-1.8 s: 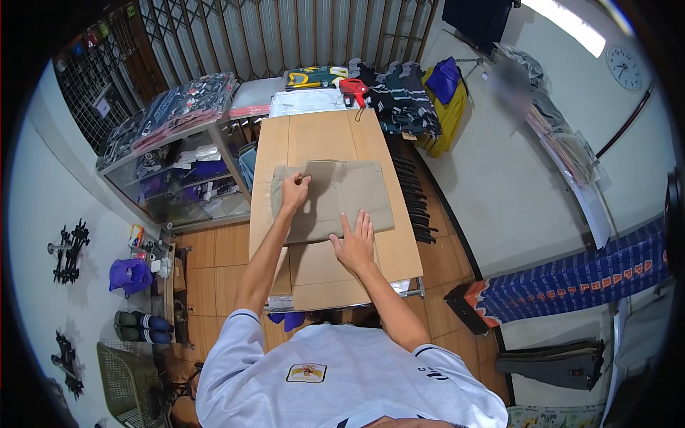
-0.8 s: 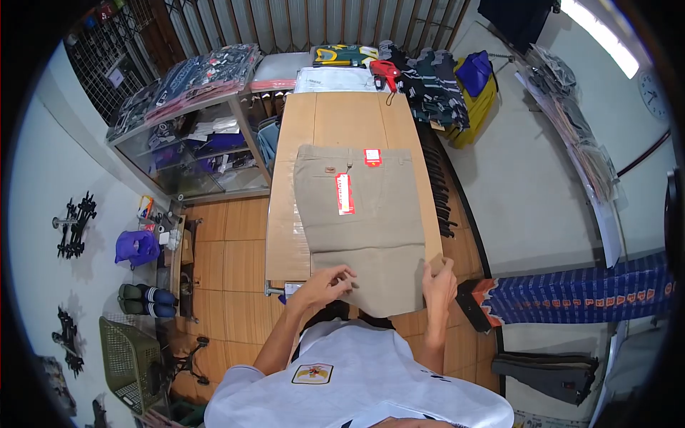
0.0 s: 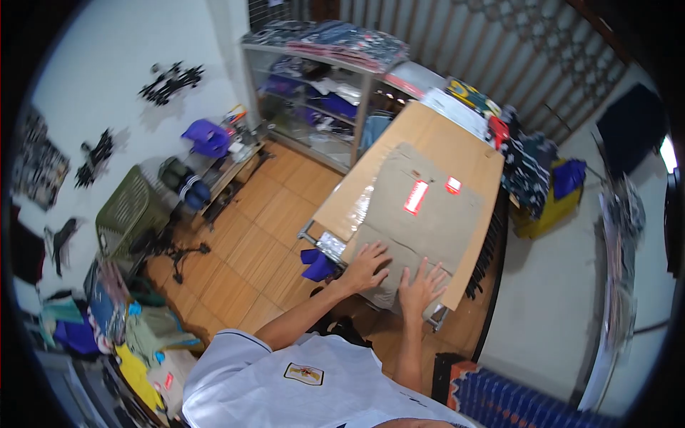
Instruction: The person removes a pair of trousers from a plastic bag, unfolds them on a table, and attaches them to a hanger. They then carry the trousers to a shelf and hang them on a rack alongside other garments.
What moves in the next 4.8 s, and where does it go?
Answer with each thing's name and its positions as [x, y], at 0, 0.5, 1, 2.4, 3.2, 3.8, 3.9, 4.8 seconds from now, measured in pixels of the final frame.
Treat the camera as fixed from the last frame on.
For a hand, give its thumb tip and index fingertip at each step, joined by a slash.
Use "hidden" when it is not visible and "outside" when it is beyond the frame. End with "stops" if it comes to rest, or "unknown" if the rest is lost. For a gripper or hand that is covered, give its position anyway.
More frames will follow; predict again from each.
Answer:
black clip hanger: hidden hidden hidden [85, 166] [87, 167] [88, 165] [91, 167] [162, 243]
left hand: [387, 271]/[389, 256] [255, 292]/[259, 287] [154, 283]/[155, 279] [80, 192]/[84, 191] [82, 188]/[85, 188] [83, 187]/[85, 186] [85, 189]/[87, 188] [151, 225]/[153, 224]
right hand: [407, 272]/[428, 260] [286, 260]/[288, 250] [167, 263]/[167, 255] [106, 150]/[110, 143] [105, 138]/[110, 136] [109, 138]/[112, 135] [113, 141]/[116, 138] [210, 274]/[211, 275]

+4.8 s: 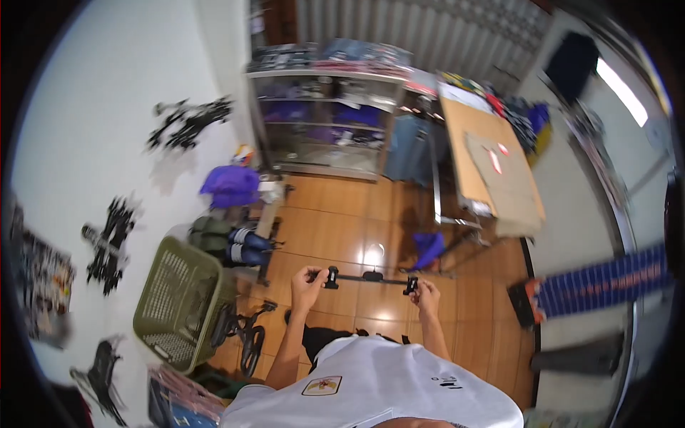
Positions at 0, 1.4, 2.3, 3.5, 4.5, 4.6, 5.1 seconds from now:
black clip hanger: [371, 278] [517, 199] [496, 139] [494, 139] stops
left hand: [326, 272]/[323, 272] [486, 179]/[480, 176] [477, 137]/[467, 129] [474, 138]/[464, 128] [477, 130]/[473, 131] stops
right hand: [421, 281]/[419, 282] [540, 220]/[541, 224] [518, 149]/[519, 151] [489, 128]/[488, 123] [478, 120]/[476, 121] stops

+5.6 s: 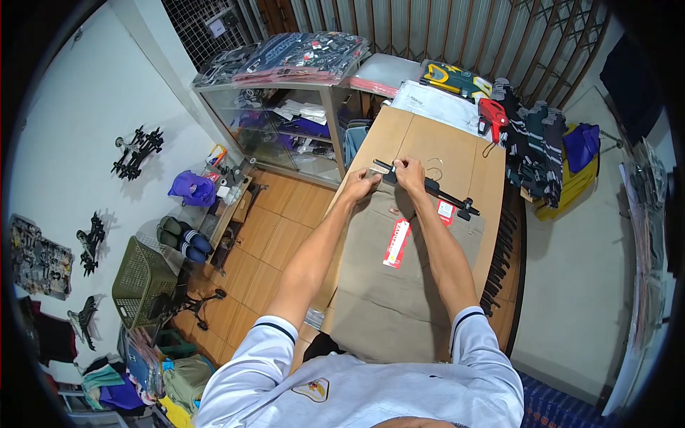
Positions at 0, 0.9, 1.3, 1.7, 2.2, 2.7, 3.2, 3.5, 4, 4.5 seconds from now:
khaki short trousers with red tags: [397, 267] [400, 269] [404, 274] [405, 274] [411, 274] [412, 273] [414, 274] [411, 275] [411, 277] [403, 276]
left hand: [380, 177]/[381, 175] [379, 182]/[371, 169] [380, 183]/[369, 168] [462, 193]/[458, 179] [490, 190]/[466, 196] [490, 178]/[469, 189] [490, 178]/[471, 188] [491, 187]/[471, 194] [419, 191]/[406, 170] [373, 188]/[364, 177]
right hand: [396, 161]/[399, 163] [463, 215]/[481, 205] [468, 229]/[481, 222] [470, 225]/[479, 220] [472, 227]/[478, 221] [474, 222]/[475, 221] [479, 224]/[479, 225] [481, 220]/[480, 220] [476, 231]/[479, 225] [472, 235]/[479, 227]

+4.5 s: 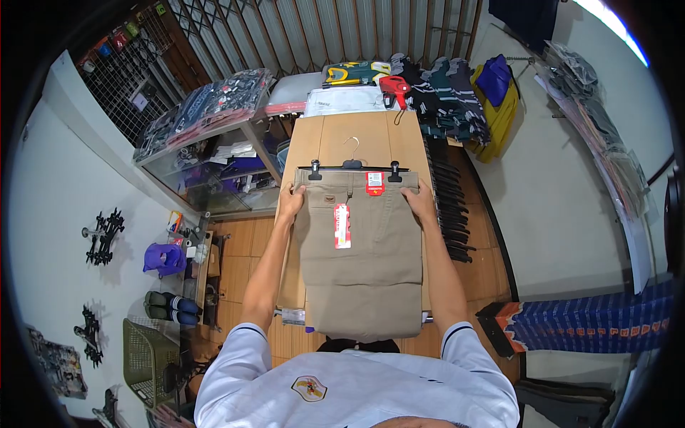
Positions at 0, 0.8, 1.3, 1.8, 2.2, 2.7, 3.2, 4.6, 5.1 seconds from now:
khaki short trousers with red tags: [361, 251] [372, 322] [419, 424] outside outside outside outside outside outside
black clip hanger: [352, 167] [388, 312] outside outside outside hidden hidden hidden hidden
left hand: [304, 187]/[296, 182] [299, 311]/[304, 306] outside outside outside unknown
right hand: [404, 189]/[408, 180] [432, 381]/[445, 372] outside outside unknown

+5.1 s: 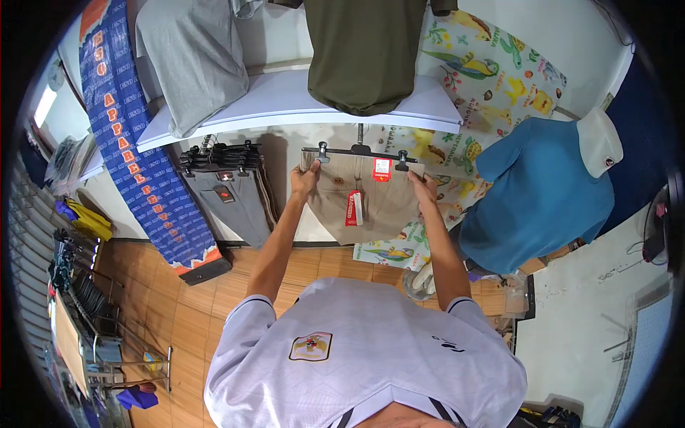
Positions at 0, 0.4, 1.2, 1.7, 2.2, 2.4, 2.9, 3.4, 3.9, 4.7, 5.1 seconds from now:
khaki short trousers with red tags: [361, 199] [359, 196] [359, 194] [352, 176] [352, 176] [352, 176] [352, 176] [352, 176] [352, 176] [352, 176] hidden
black clip hanger: [361, 151] [360, 146] [359, 147] [353, 139] [353, 139] [353, 139] [353, 139] [353, 139] hidden hidden hidden
left hand: [319, 160]/[318, 167] [319, 155]/[318, 161] [316, 160]/[314, 164] [302, 199]/[292, 199] [274, 364]/[273, 371] [280, 376]/[280, 383] [230, 347]/[234, 347] [191, 380]/[194, 381] [179, 369]/[182, 368] [103, 295]/[105, 295] [79, 224]/[82, 223]
right hand: [409, 173]/[411, 172] [408, 167]/[411, 168] [403, 170]/[407, 172] [398, 212]/[404, 209] [394, 364]/[392, 366] [388, 359]/[387, 362] [323, 305]/[325, 306] [259, 329]/[261, 331] [196, 286]/[197, 288] [115, 243]/[116, 240] [74, 194]/[72, 185]

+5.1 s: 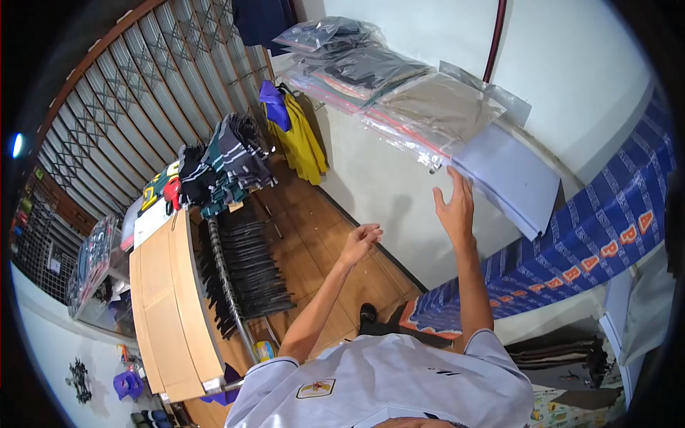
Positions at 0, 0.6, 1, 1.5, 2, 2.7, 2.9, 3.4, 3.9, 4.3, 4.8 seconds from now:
beige trousers in a clear plastic bag: [423, 137] [418, 117] [416, 111] [391, 117] [370, 125] [327, 200] [273, 277] [197, 419] [151, 409] [144, 371] [139, 337]
left hand: [377, 230]/[379, 227] [405, 140]/[406, 144] [409, 133]/[412, 139] [387, 147]/[392, 154] [343, 170]/[358, 166] [313, 237]/[319, 227] [274, 303]/[275, 289] outside/[220, 419] [191, 422]/[186, 415] [171, 390]/[174, 386] [165, 352]/[170, 348]
right hand: [438, 192]/[450, 170] [434, 138]/[431, 117] [438, 127]/[433, 115] [438, 127]/[434, 113] [436, 133]/[436, 114] [385, 211]/[388, 195] [335, 264]/[337, 243] [228, 384]/[219, 362] [179, 377]/[172, 357] [178, 349]/[176, 338] [183, 353]/[190, 346]

